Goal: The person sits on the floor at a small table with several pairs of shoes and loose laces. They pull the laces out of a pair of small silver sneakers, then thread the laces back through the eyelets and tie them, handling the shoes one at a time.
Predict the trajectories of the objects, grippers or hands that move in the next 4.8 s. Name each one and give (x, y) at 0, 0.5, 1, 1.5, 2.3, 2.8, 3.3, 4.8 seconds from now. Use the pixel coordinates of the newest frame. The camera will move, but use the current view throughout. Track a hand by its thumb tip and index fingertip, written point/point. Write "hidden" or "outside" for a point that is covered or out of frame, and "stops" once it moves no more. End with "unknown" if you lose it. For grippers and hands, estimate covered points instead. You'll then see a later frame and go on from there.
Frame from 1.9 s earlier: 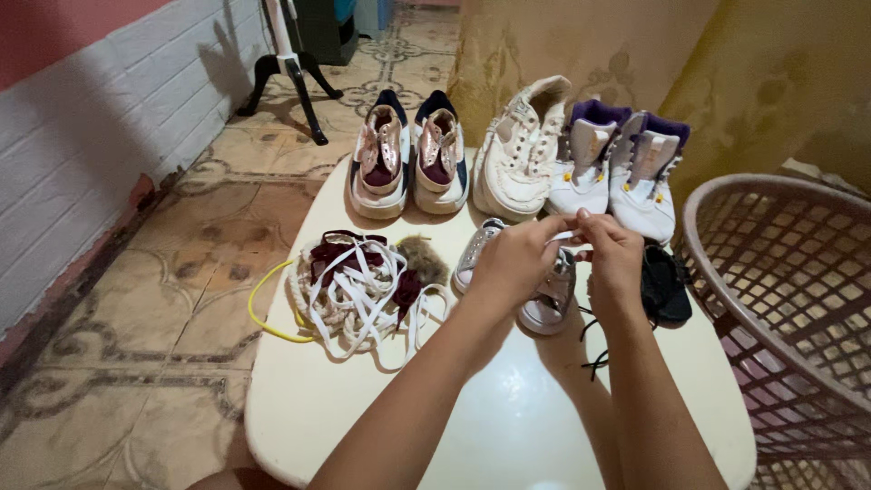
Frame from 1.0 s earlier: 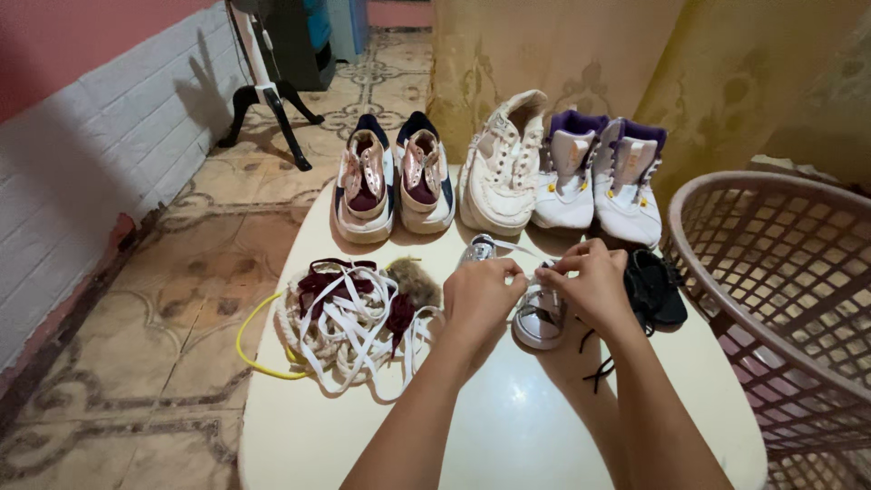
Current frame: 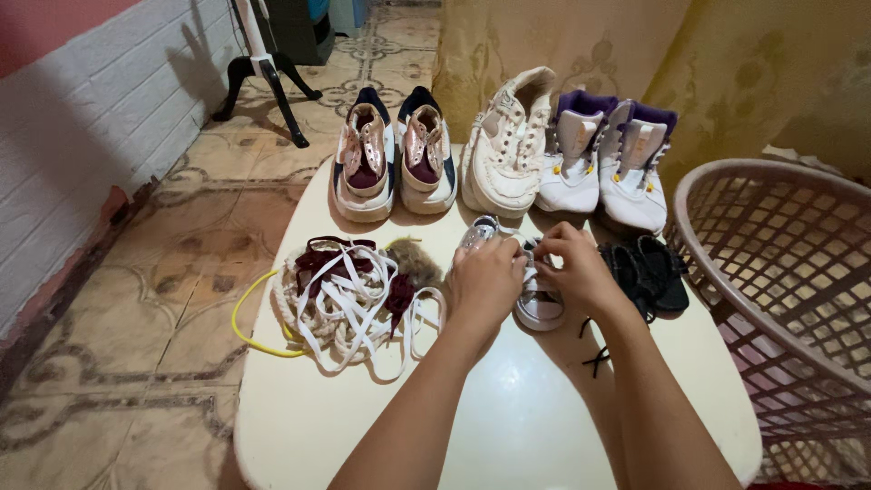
white shoelace: (531, 265) (526, 284) (565, 263) (530, 279) stops
left hand: (523, 260)/(517, 257) (513, 265)/(522, 255) (498, 276)/(519, 261) (504, 262)/(513, 256) (513, 263)/(515, 257) (511, 263)/(513, 256) (517, 272)/(519, 255) (518, 287)/(517, 266)
right hand: (538, 270)/(538, 257) (550, 274)/(545, 255) (628, 226)/(628, 226) (534, 287)/(535, 273) (538, 285)/(543, 277) (521, 278)/(526, 272) (520, 269)/(538, 273) (538, 270)/(539, 254)

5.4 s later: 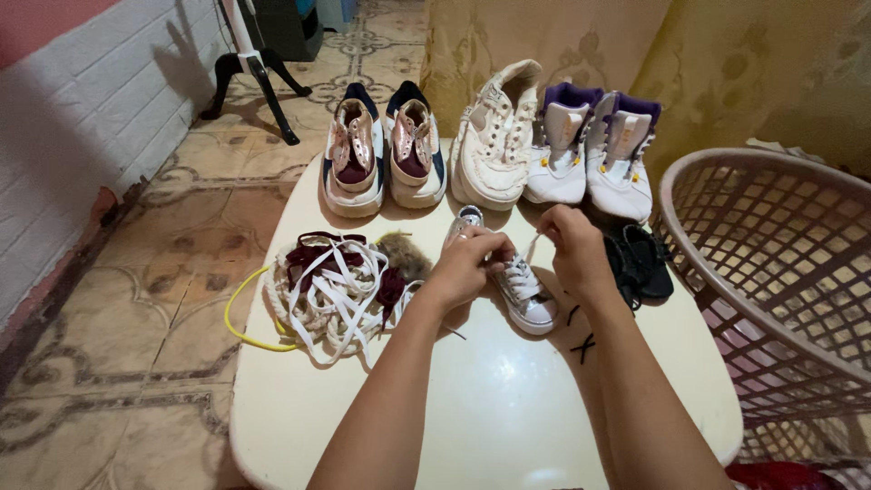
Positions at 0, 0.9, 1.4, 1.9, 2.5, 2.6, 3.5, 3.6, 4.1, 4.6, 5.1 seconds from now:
left hand: (497, 267)/(506, 256) (506, 240)/(496, 240) (504, 242)/(491, 238) (503, 238)/(490, 238) (515, 244)/(511, 234) (517, 251)/(516, 236) (513, 238)/(509, 237) (513, 238)/(508, 238) (520, 246)/(514, 239) (515, 246)/(512, 238) (508, 255)/(512, 242)
right hand: (550, 230)/(545, 220) (509, 248)/(508, 244) (518, 234)/(517, 237) (514, 232)/(517, 231) (527, 233)/(526, 241) (522, 238)/(523, 245) (522, 251)/(519, 256) (520, 258)/(515, 256) (515, 251)/(517, 244) (517, 243)/(518, 235) (518, 254)/(528, 257)

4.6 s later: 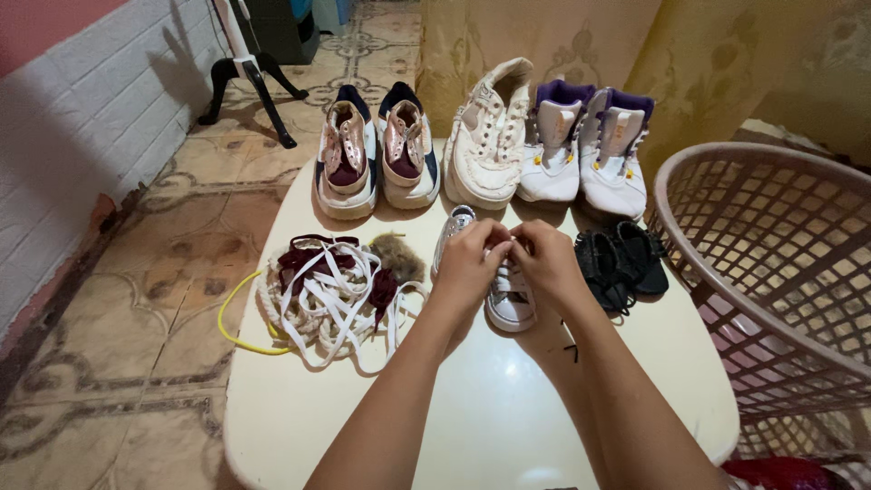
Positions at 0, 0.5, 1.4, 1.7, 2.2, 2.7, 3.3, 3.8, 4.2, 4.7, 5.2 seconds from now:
small silver sneaker: (509, 290) (510, 290) (511, 291) (513, 293) (512, 295) (511, 290) (511, 285) (510, 282) (523, 279) stops
white shoelace: (505, 267) (511, 269) (517, 264) (514, 263) (509, 268) (509, 267) (516, 267) (513, 263) (523, 258) (516, 253) (513, 256)
left hand: (509, 245)/(505, 237) (502, 254)/(505, 241) (494, 257)/(503, 250) (504, 271)/(509, 253) (509, 275)/(502, 254) (470, 261)/(476, 252) (512, 261)/(507, 245) (500, 244)/(498, 239) (502, 244)/(499, 246) (498, 227)/(507, 230) (493, 232)/(501, 235)
right hand: (511, 242)/(513, 234) (512, 253)/(522, 255) (539, 224)/(536, 231) (523, 250)/(519, 256) (517, 261)/(524, 259) (532, 252)/(534, 259) (531, 256)/(537, 261) (544, 260)/(535, 260) (546, 249)/(548, 253) (541, 230)/(532, 232) (532, 237)/(527, 231)

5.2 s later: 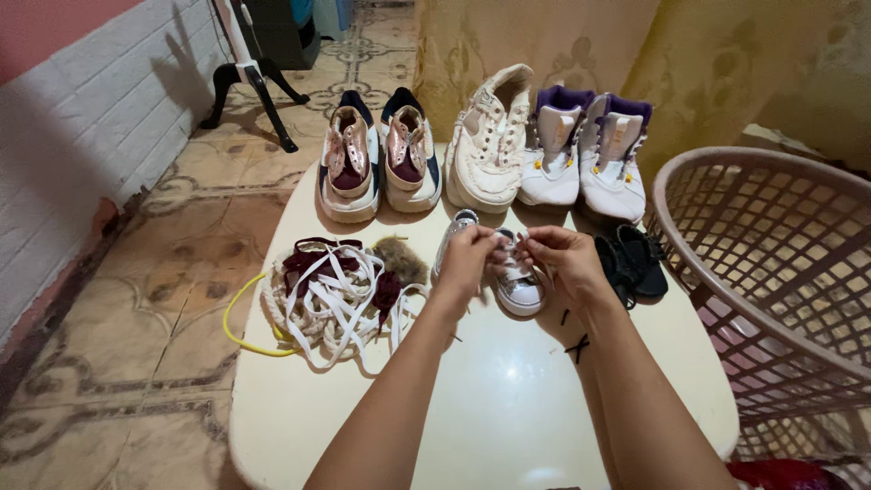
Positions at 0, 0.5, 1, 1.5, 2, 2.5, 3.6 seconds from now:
left hand: (493, 236)/(501, 238) (499, 240)/(486, 262) (503, 252)/(495, 254) (516, 256)/(508, 266) (502, 236)/(509, 244) (505, 248)/(506, 243) (513, 245)/(500, 244)

